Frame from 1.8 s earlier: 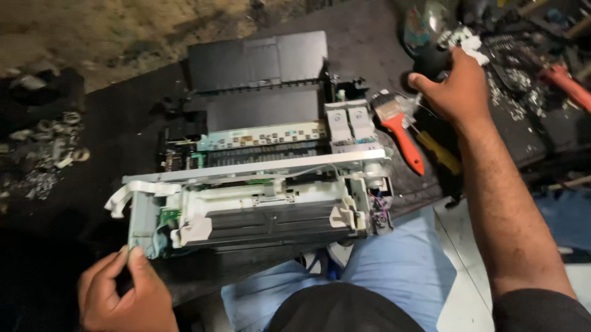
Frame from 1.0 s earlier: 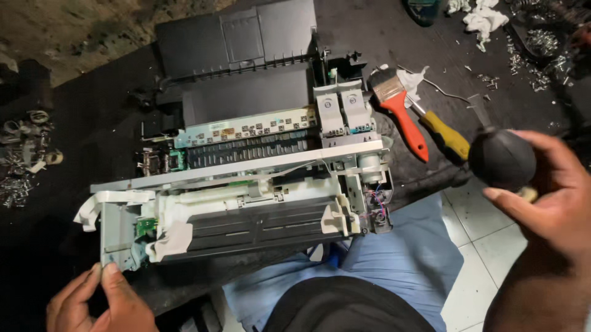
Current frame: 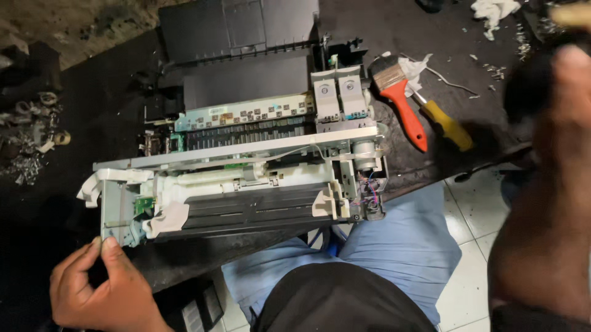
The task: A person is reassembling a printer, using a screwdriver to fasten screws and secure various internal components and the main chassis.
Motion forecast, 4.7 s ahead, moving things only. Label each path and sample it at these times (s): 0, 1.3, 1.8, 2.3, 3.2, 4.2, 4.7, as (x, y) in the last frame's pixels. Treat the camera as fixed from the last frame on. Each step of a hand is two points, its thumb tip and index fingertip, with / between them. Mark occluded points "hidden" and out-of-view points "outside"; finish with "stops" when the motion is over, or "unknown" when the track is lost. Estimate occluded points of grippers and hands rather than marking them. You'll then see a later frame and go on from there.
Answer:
black rubber air blower bulb: (540, 81) (451, 20) stops
crumpled white tissue: (414, 71) (414, 71) (414, 71) (414, 71) (410, 66) outside outside
right hand: (550, 31)/outside (465, 129)/(483, 102) (526, 109)/(516, 122) (506, 122)/(516, 105) (412, 78)/(404, 51) outside outside

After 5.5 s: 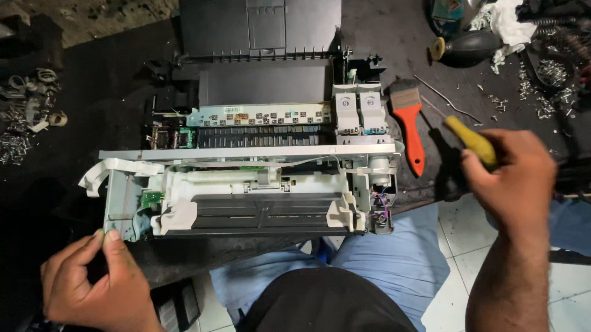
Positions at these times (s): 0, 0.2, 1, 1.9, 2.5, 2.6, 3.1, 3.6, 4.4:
yellow-handled screwdriver: (469, 139) (524, 142) hidden (525, 180) (488, 145) (482, 139) (455, 141) (442, 148) (437, 161)
left hand: (108, 228)/(103, 235) (109, 227)/(105, 237) (112, 227)/(108, 236) (112, 220)/(108, 229) (113, 217)/(109, 228) (114, 217)/(109, 229) (116, 222)/(110, 233) (113, 222)/(110, 233) (316, 232)/(323, 212)
right hand: (473, 153)/(483, 134) (518, 145)/(541, 135) unknown

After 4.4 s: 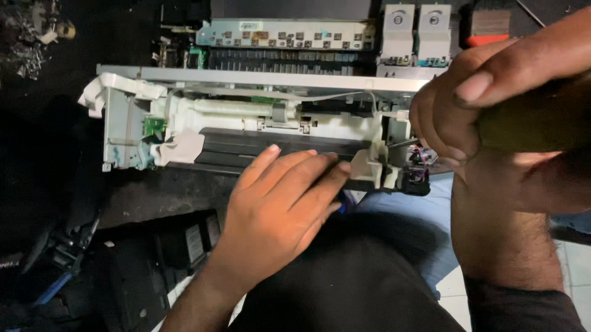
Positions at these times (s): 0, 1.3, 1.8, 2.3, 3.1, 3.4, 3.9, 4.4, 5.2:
yellow-handled screwdriver: (536, 120) (516, 96) (517, 134) (530, 137) (547, 106) (537, 114) (519, 114) (507, 107) (516, 107)
left hand: (332, 194)/(342, 172) (328, 164)/(343, 166) (332, 170)/(346, 169) (331, 173)/(343, 170) (322, 170)/(344, 167) (327, 167)/(345, 168) (314, 168)/(344, 168) (321, 166)/(343, 167) (329, 173)/(343, 168)

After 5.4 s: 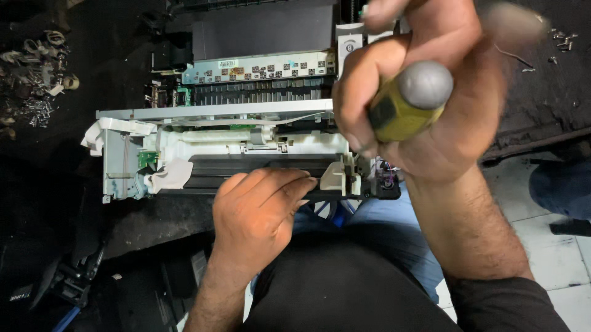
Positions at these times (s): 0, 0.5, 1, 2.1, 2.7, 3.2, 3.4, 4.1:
yellow-handled screwdriver: (404, 105) (391, 108) (428, 120) hidden (444, 104) (423, 102) (424, 109) (446, 117)
left hand: (296, 187)/(312, 183) (297, 186)/(312, 184) (291, 184)/(312, 184) (290, 153)/(305, 135) (294, 149)/(310, 133) (298, 147)/(304, 140) (298, 147)/(303, 144) (323, 157)/(325, 136)
right hand: (440, 54)/(368, 37) (453, 75)/(386, 42) (507, 29)/(384, 55) unknown

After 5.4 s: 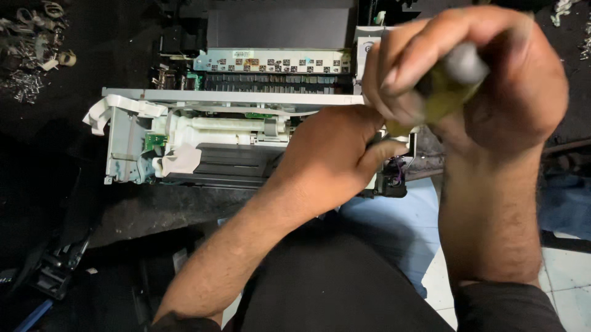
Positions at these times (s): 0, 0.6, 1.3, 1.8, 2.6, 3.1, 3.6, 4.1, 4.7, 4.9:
yellow-handled screwdriver: (443, 90) (449, 79) (409, 71) (425, 99) (417, 106) (474, 100) (495, 103) (522, 73) (452, 56) (452, 52)
left hand: (407, 147)/(386, 128) (406, 149)/(381, 135) (398, 139)/(375, 148) (385, 149)/(371, 153) (390, 152)/(371, 152) (381, 150)/(379, 125) (373, 163)/(367, 124) (251, 97)/(271, 97) (279, 111)/(291, 122) (279, 113)/(291, 124)
right hand: (510, 56)/(396, 69) (482, 30)/(451, 46) (488, 55)/outside (468, 77)/outside (444, 113)/(451, 48) (475, 101)/(464, 64) outside (574, 17)/(566, 37) outside outside

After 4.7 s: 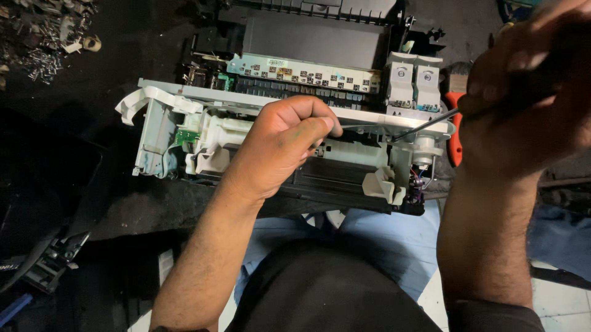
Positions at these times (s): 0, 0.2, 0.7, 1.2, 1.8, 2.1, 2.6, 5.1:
yellow-handled screwdriver: (508, 92) (509, 90) (510, 94) (490, 102) (512, 69) (485, 61) (513, 68) hidden
left hand: (328, 123)/(339, 135) (328, 124)/(339, 136) (329, 125)/(339, 137) (402, 133)/(411, 115) (432, 123)/(425, 136) (437, 125)/(428, 122) (437, 127)/(444, 107) (425, 127)/(402, 126)
right hand: outside/(546, 43) outside/(552, 31) outside/(556, 30) (565, 56)/(532, 37) outside/(493, 63) (498, 14)/(501, 16) outside/(520, 68) unknown

